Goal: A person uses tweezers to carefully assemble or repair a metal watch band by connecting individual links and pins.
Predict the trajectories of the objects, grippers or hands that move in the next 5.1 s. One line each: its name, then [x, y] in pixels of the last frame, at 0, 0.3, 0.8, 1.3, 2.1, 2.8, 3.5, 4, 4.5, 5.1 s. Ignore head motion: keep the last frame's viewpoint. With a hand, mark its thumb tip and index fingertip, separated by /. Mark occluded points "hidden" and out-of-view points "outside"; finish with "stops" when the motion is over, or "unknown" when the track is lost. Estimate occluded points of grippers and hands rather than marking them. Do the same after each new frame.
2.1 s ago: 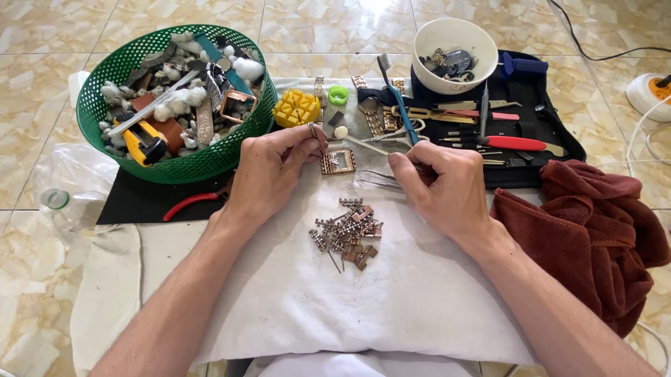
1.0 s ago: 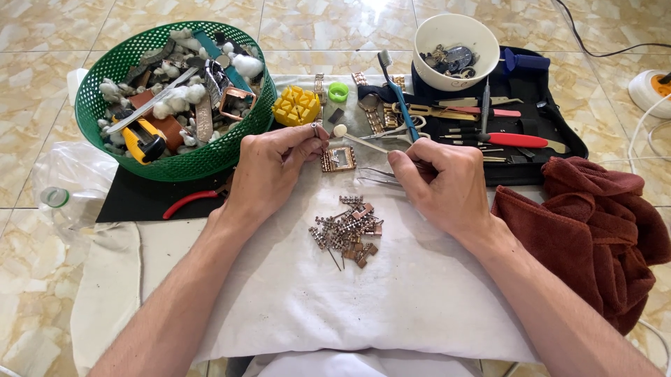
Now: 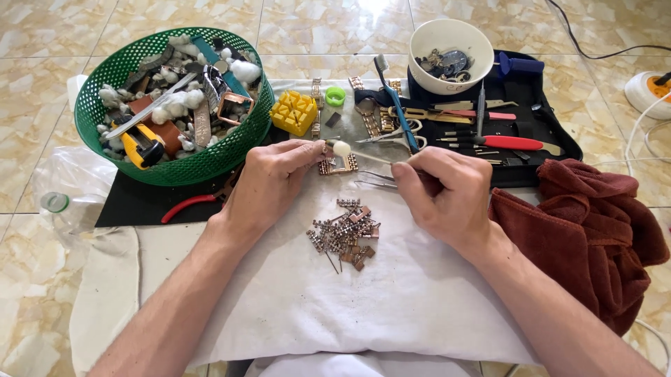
metal forceps with cotton tip: [368, 157] [362, 155] [372, 147] [380, 145] [389, 141] [379, 135] [369, 143] [371, 144] [372, 149] [378, 140]
right hand: [396, 161]/[407, 184] [390, 162]/[400, 185] [399, 153]/[407, 179] [404, 151]/[415, 181] [414, 146]/[418, 179] [406, 143]/[417, 177] [392, 152]/[406, 177] [398, 152]/[408, 183] [395, 157]/[405, 188] [407, 148]/[416, 182]

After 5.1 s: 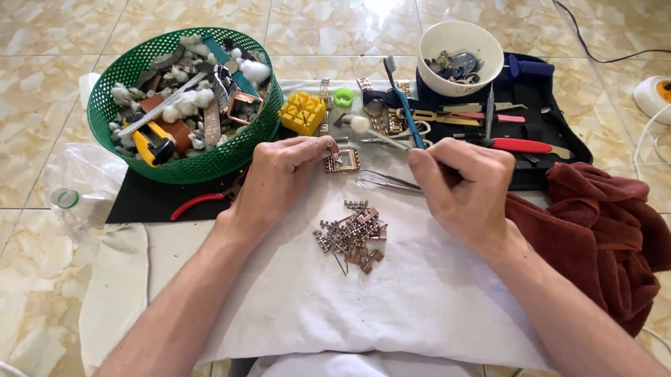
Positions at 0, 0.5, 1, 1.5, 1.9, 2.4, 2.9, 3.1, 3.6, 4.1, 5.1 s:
metal forceps with cotton tip: [385, 138] [366, 148] [388, 134] [365, 147] [387, 123] [379, 127] [378, 127] [377, 128] [368, 138] stops
thin metal pin: [333, 146] [333, 146] [332, 144] [333, 145] [316, 130] [317, 132] [316, 131] stops
left hand: [328, 148]/[342, 139] [328, 149]/[345, 145] [328, 147]/[341, 140] [331, 149]/[342, 142] [314, 140]/[329, 132] [315, 142]/[329, 139] [313, 141]/[329, 138] [313, 140]/[328, 136] stops
right hand: [414, 146]/[423, 181] [393, 158]/[410, 187] [415, 147]/[424, 181] [390, 157]/[412, 183] [413, 136]/[425, 172] [408, 138]/[416, 171] [407, 137]/[414, 171] [406, 139]/[416, 171] [398, 149]/[413, 175] [398, 149]/[410, 176] [396, 151]/[408, 174]

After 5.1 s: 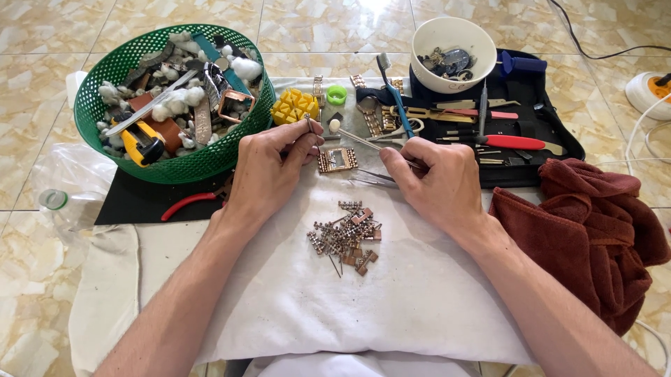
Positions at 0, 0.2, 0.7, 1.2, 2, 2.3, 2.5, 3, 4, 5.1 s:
rose gold rectangular watch case: [337, 159] [337, 159] [337, 159] [337, 159] [339, 160] [342, 161] [346, 159] [352, 156] stops
thin metal pin: [310, 126] [311, 125] [315, 126] [303, 118] [349, 146] [365, 140] [369, 128] [368, 124] stops
blue toothbrush: [397, 101] [397, 101] [397, 101] [397, 101] [415, 98] stops
left hand: [307, 137]/[320, 131] [309, 136]/[322, 129] [310, 134]/[324, 128] [306, 131]/[314, 124] [346, 173]/[324, 140] [341, 174]/[326, 153] [347, 174]/[340, 144] [340, 162]/[339, 147] [339, 152]/[339, 150] [337, 147]/[339, 145]
right hand: [390, 150]/[402, 172] [390, 151]/[402, 173] [389, 151]/[401, 173] [391, 149]/[406, 167] [361, 154]/[356, 145] [362, 155]/[357, 143] [373, 128]/[365, 117] [366, 120]/[369, 111] [374, 113]/[372, 108] [376, 115]/[373, 109]

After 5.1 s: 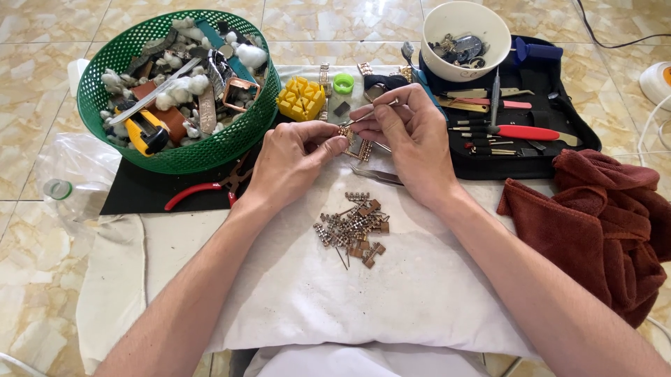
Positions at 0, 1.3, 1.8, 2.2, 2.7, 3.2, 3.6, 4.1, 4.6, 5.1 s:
rose gold rectangular watch case: [355, 145] [325, 128] [341, 137] [351, 149] stops
curved metal tweezers: [383, 177] [392, 170] [374, 140] [381, 140] [382, 143] stops
left hand: [339, 139]/[342, 137] [314, 112]/[314, 116] [324, 125]/[322, 109] [340, 134]/[346, 131] [343, 133]/[345, 129] [345, 134]/[345, 130] [346, 137]/[346, 133] [345, 142]/[348, 137] [346, 137]/[347, 132] [346, 135]/[346, 129]
right hand: [380, 105]/[377, 100] [373, 173]/[376, 160] [384, 127]/[370, 115] [372, 144]/[375, 129] [373, 147]/[373, 139] [374, 146]/[373, 136] [375, 146]/[374, 137] [377, 146]/[372, 139] [378, 146]/[378, 138] [377, 144]/[378, 135]

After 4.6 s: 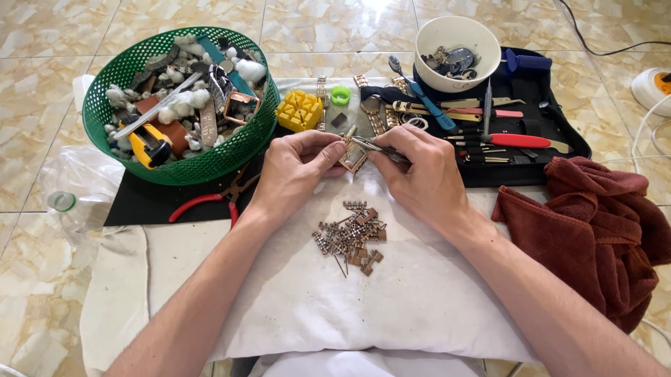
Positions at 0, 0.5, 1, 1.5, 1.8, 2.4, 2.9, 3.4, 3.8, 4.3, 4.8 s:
rose gold rectangular watch case: [352, 156] [353, 156] [354, 157] [353, 157] [353, 158] [355, 160] [354, 161] [356, 161] [357, 162] [356, 161] [339, 158]
left hand: [343, 145]/[344, 140] [343, 143]/[342, 137] [346, 149]/[346, 143] [345, 148]/[344, 145] [346, 149]/[345, 144] [346, 152]/[348, 147] [344, 152]/[347, 148] [346, 155]/[349, 148] [345, 154]/[349, 150] [346, 152]/[349, 146] [333, 133]/[336, 136]

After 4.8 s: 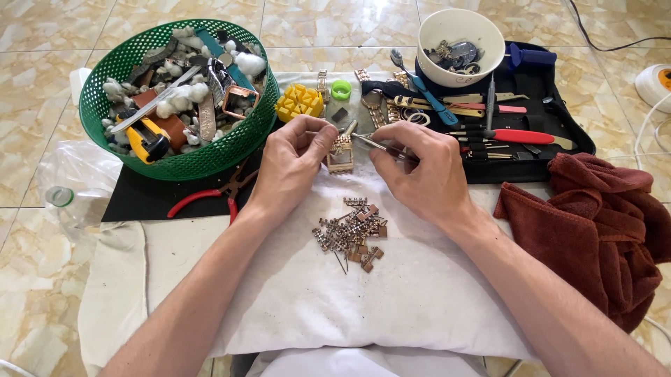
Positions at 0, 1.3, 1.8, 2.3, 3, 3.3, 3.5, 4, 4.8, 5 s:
rose gold rectangular watch case: [340, 154] [340, 139] [342, 143] [342, 143] [344, 143] [344, 143] [344, 142] [338, 147] stops
curved metal tweezers: [384, 148] [373, 141] [374, 141] [375, 143] [377, 142] [376, 142] [376, 142] [376, 143] [374, 141] [370, 148]
left hand: [335, 129]/[338, 131] [349, 146]/[348, 130] [349, 146]/[351, 129] [344, 145]/[350, 133] [349, 150]/[352, 134] [347, 149]/[352, 134] [348, 148]/[352, 132] [352, 147]/[354, 135] [347, 149]/[343, 139] [362, 149]/[360, 137]
right hand: [375, 147]/[369, 139] [384, 146]/[375, 153] [388, 143]/[380, 152] [388, 147]/[383, 157] [391, 144]/[385, 155] [389, 144]/[384, 154] [390, 142]/[384, 153] [385, 149]/[386, 160] [383, 148]/[382, 161] [375, 168]/[372, 174]

